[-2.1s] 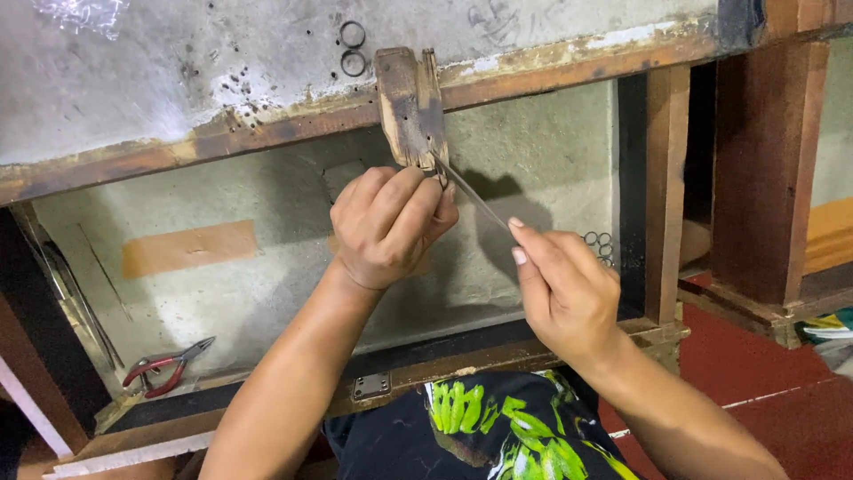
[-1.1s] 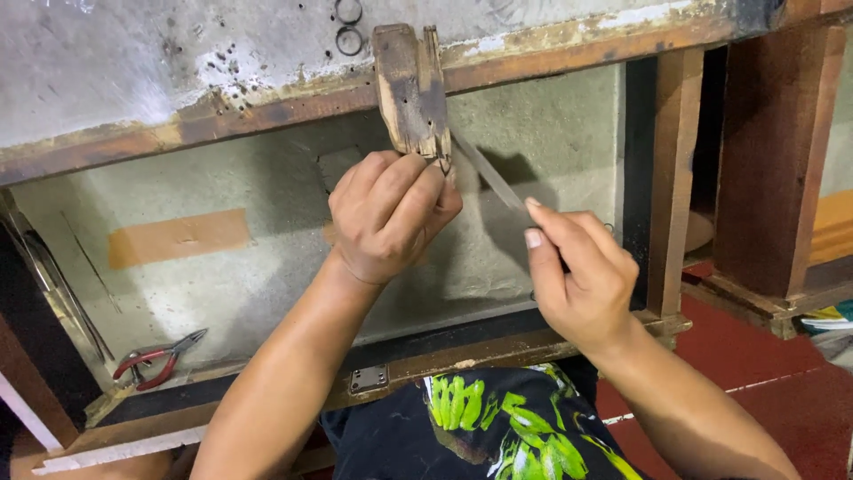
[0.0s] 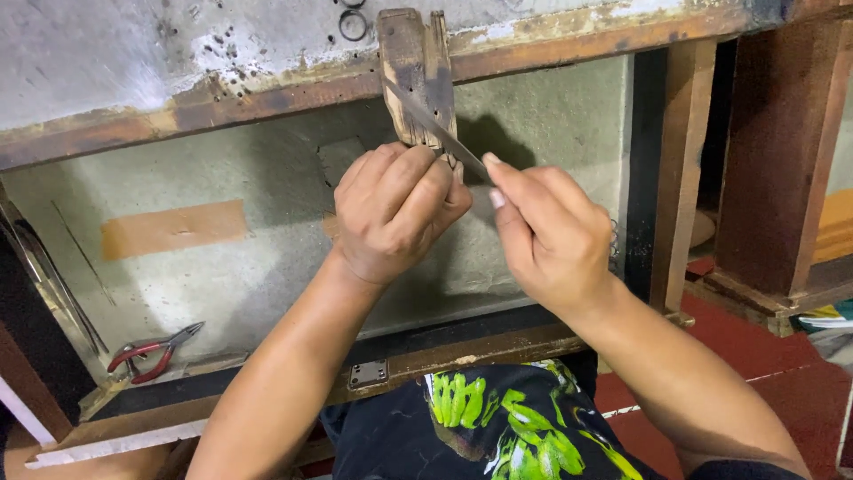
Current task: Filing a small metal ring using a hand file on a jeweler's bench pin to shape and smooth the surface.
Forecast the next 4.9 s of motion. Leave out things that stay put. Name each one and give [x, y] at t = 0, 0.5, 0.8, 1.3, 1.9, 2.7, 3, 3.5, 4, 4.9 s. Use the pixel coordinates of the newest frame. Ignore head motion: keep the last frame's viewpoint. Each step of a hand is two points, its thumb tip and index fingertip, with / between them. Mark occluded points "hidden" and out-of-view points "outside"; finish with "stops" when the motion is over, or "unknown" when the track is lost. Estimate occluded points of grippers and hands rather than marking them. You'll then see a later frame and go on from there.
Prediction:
metal hand file: [450, 141] [445, 134] [485, 176] [481, 169] [456, 146] [466, 156] [422, 114] [459, 128] [494, 191] [489, 188]
right hand: [504, 185]/[487, 165] [502, 180]/[483, 159] [528, 220]/[514, 198] [527, 215]/[512, 195] [510, 194]/[495, 172] [515, 202]/[499, 178] [486, 167]/[470, 146] [496, 175]/[481, 149] [531, 244]/[513, 206] [527, 242]/[510, 206]

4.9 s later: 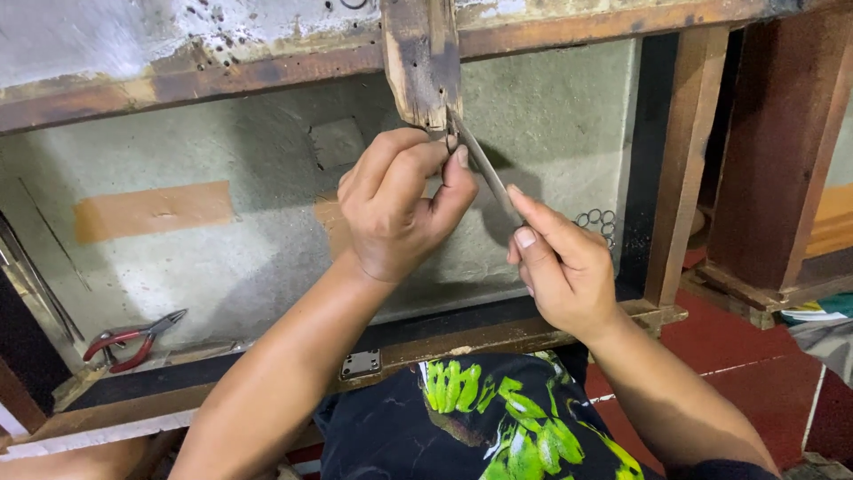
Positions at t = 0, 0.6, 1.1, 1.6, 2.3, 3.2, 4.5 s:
metal hand file: [490, 176] [489, 174] [489, 175] [486, 168] [461, 125] [447, 102] [430, 78]
left hand: [454, 146]/[449, 154] [446, 139]/[442, 161] [445, 143]/[449, 167] [445, 143]/[448, 168] stops
right hand: [529, 233]/[512, 196] [525, 229]/[511, 189] [524, 231]/[508, 195] [519, 224]/[503, 188] [504, 198]/[485, 153] [492, 178]/[475, 130] [480, 161]/[460, 119]

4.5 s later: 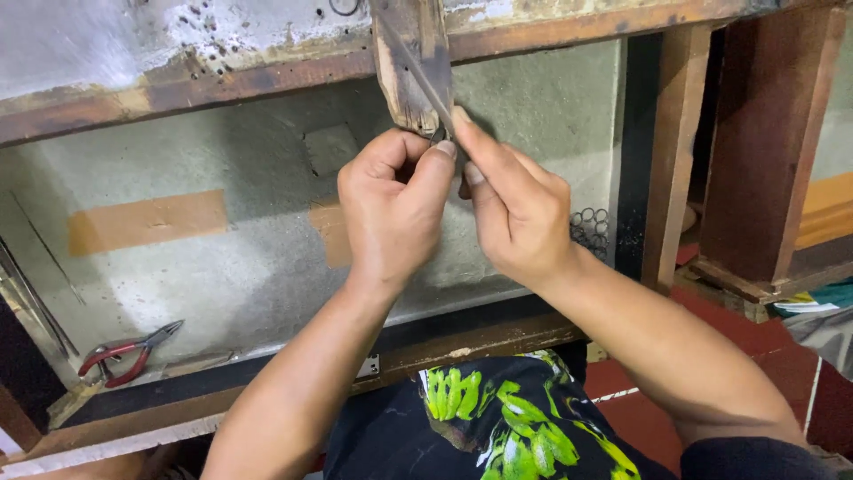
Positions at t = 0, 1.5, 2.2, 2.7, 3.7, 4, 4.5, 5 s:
metal hand file: [425, 85] [485, 150] [489, 156] [486, 169] [444, 108] [436, 90] [488, 133] [477, 156]
left hand: [439, 147]/[440, 175] [441, 155]/[441, 170] [447, 154]/[456, 163] [446, 149]/[459, 159] [446, 150]/[452, 171] [448, 151]/[454, 169] [443, 149]/[452, 161] [443, 145]/[450, 153]
right hand: [476, 165]/[456, 124] [530, 204]/[512, 165] [528, 207]/[511, 169] [525, 219]/[507, 181] [493, 186]/[473, 141] [487, 168]/[468, 121] [520, 208]/[508, 166] [518, 217]/[501, 177]

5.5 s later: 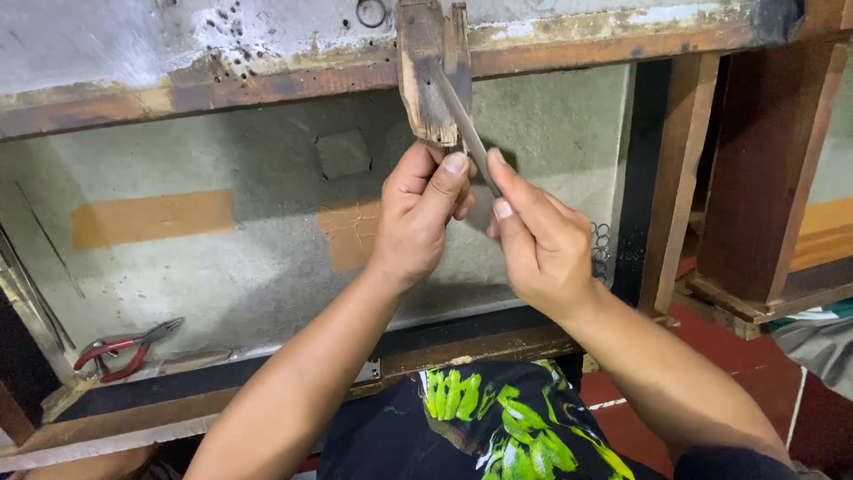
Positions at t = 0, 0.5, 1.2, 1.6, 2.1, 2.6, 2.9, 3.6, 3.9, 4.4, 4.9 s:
metal hand file: [468, 131] [464, 134] [486, 173] [476, 145] [486, 173] [461, 117] [451, 98] [480, 153] [553, 70] [557, 187] [602, 181]
small metal ring: [457, 151] [456, 150] [459, 153] [459, 149] [459, 154] [459, 154] [460, 155] [460, 153] [461, 157] [512, 254] [529, 264]
left hand: [460, 154]/[471, 173] [459, 158]/[470, 175] [458, 160]/[462, 169] [458, 158]/[463, 170] [457, 166]/[462, 175] [460, 162]/[468, 170] [458, 161]/[469, 171] [460, 159]/[469, 170] [458, 166]/[466, 177] [497, 247]/[516, 262] [511, 259]/[530, 278]
right hand: [504, 201]/[491, 161] [501, 207]/[488, 164] [519, 236]/[508, 195] [509, 216]/[498, 174] [521, 234]/[510, 193] [498, 199]/[487, 153] [489, 184]/[479, 137] [513, 220]/[502, 179] [548, 177]/[566, 113] [528, 241]/[508, 222] [544, 259]/[531, 247]

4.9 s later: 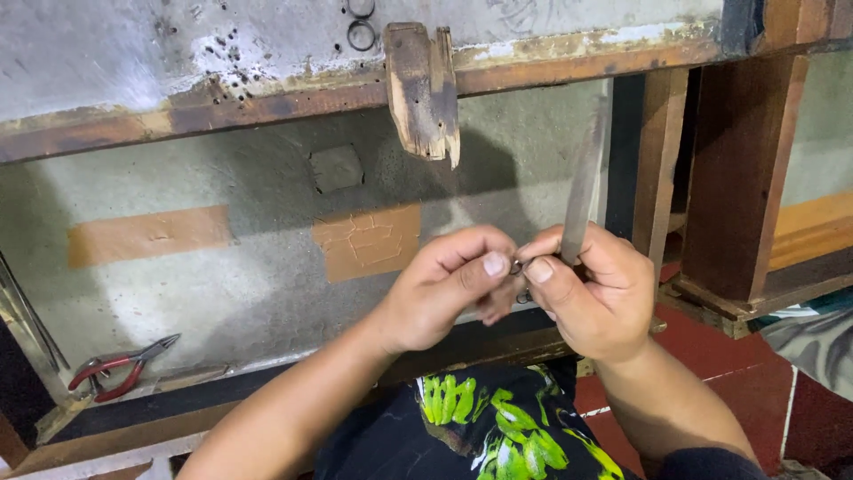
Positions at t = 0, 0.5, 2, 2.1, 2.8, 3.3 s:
metal hand file: [582, 187] [549, 162] [478, 156] [452, 141] [459, 144] [435, 132]
small metal ring: [517, 267] [489, 218] [460, 168] stops
left hand: [500, 262]/[519, 280] [475, 228]/[487, 228] [440, 166]/[451, 186] stops
right hand: [531, 262]/[519, 251] [524, 239]/[501, 225] [514, 199]/[496, 192] [493, 184]/[479, 178] [499, 186]/[481, 183] [483, 179]/[468, 180]

